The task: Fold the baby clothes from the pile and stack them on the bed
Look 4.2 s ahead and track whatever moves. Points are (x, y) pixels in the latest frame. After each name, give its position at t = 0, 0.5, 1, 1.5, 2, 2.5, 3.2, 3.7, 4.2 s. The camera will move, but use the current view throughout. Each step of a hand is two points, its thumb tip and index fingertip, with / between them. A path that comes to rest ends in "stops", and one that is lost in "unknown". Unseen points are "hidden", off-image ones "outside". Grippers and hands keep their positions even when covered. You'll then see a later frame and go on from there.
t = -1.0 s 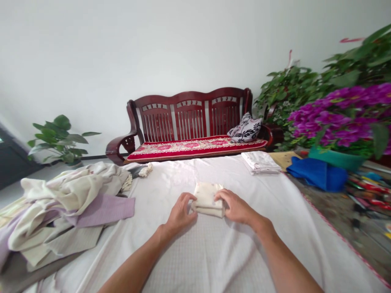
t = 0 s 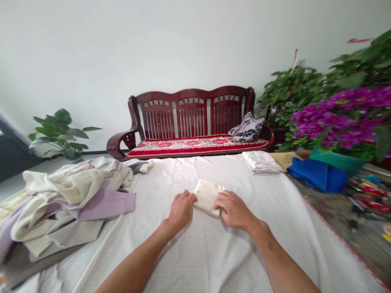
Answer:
folded cream baby garment: (208, 198) (214, 199) (211, 199) (214, 189) (218, 191) (219, 196) (272, 154) (219, 173) (222, 180)
left hand: (187, 205)/(196, 201) (211, 200)/(211, 187) (210, 195)/(210, 196) (210, 190)/(207, 180) (213, 196)/(213, 179) (211, 185)/(212, 183) (203, 192)/(204, 190) (215, 169)/(213, 168) (217, 174)/(218, 173)
right hand: (226, 209)/(217, 211) (225, 210)/(218, 217) (227, 209)/(218, 211) (224, 189)/(219, 183) (224, 191)/(224, 176) (228, 189)/(223, 184) (275, 153)/(274, 148) (225, 171)/(224, 170) unknown

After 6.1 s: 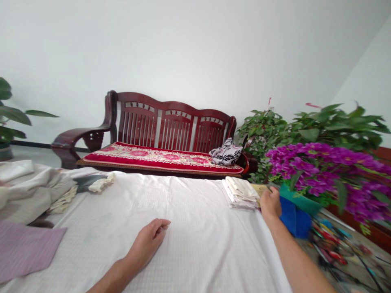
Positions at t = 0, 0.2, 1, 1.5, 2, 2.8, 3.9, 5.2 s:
cream baby shirt with purple collar: (4, 197) (4, 197) (4, 197) (4, 197) (4, 197) hidden (126, 254) (134, 250)
left hand: (163, 231)/(170, 225) (163, 231)/(170, 225) (164, 230)/(171, 231) (164, 231)/(172, 226) (34, 228)/(33, 206) outside (124, 255)/(126, 261) (117, 261)/(108, 276)

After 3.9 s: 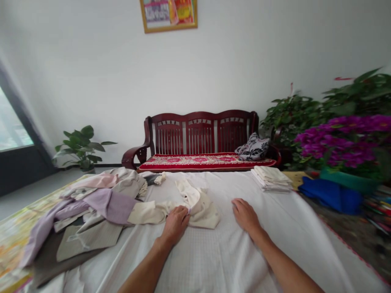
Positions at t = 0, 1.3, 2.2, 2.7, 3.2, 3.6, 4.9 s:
cream baby shirt with purple collar: (192, 207) (192, 210) (199, 188) (212, 187) (207, 207) (206, 206) (205, 215)
left hand: (188, 215)/(190, 220) (185, 218)/(182, 226) (191, 166)/(191, 165) (190, 150)/(192, 152) (187, 200)/(188, 198) (176, 200)/(177, 194) (172, 180)/(172, 183)
right hand: (236, 206)/(231, 203) (236, 216)/(230, 209) (214, 209)/(209, 206) (232, 177)/(226, 181) (233, 216)/(228, 210) (239, 218)/(233, 219) (233, 175)/(234, 180)

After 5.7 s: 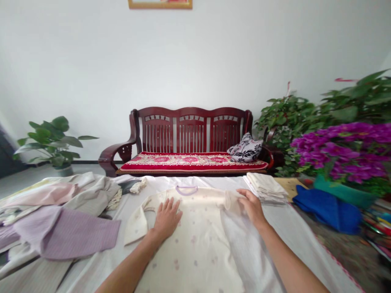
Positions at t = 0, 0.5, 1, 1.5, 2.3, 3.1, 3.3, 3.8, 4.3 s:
cream baby shirt with purple collar: (192, 236) (192, 244) (196, 238) (195, 235) (194, 241) (190, 237) stops
left hand: (179, 212)/(179, 201) (181, 210)/(182, 201) (197, 207)/(202, 198) (216, 214)/(214, 200) (200, 220)/(203, 211) (109, 199)/(114, 193) (105, 198)/(111, 188) (153, 216)/(153, 203) (139, 211)/(140, 203)
right hand: (240, 198)/(236, 191) (245, 207)/(243, 201) unknown

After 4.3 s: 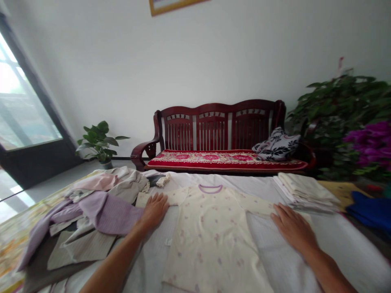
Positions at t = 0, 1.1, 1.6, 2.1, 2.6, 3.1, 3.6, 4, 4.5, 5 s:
left hand: (165, 203)/(165, 197) (207, 196)/(203, 186) (200, 212)/(196, 200) (193, 248)/(192, 225) outside/(199, 260) (229, 221)/(231, 210) (245, 214)/(242, 200) (238, 218)/(237, 204) (218, 211)/(217, 201) (227, 206)/(225, 194)
right hand: (276, 214)/(274, 206) (220, 196)/(223, 187) (219, 209)/(223, 197) (234, 231)/(236, 214) (241, 277)/(232, 245) (243, 205)/(242, 195) (275, 216)/(277, 206) (304, 226)/(310, 219) (235, 199)/(230, 194) (228, 183)/(226, 186)

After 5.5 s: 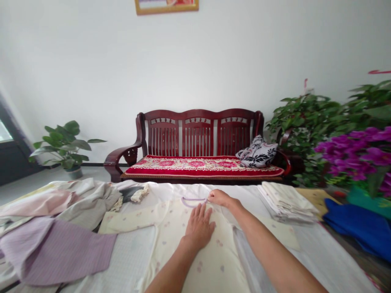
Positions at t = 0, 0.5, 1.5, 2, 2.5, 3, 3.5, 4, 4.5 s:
cream baby shirt with purple collar: (195, 247) (196, 246) (196, 250) (196, 250) (196, 250) (196, 250) (196, 257) stops
left hand: (214, 223)/(211, 208) (215, 223)/(212, 208) (183, 213)/(181, 202) (184, 212)/(182, 201) (161, 214)/(157, 205) (105, 232)/(108, 222) (97, 228)/(102, 215) (128, 234)/(136, 221) (112, 226)/(113, 228)
right hand: (210, 199)/(210, 202) (210, 195)/(211, 196) (186, 197)/(184, 197) (182, 196)/(178, 195) (173, 219)/(174, 207) (174, 225)/(174, 210) (174, 225)/(174, 211) (166, 226)/(166, 212) (153, 236)/(155, 220)

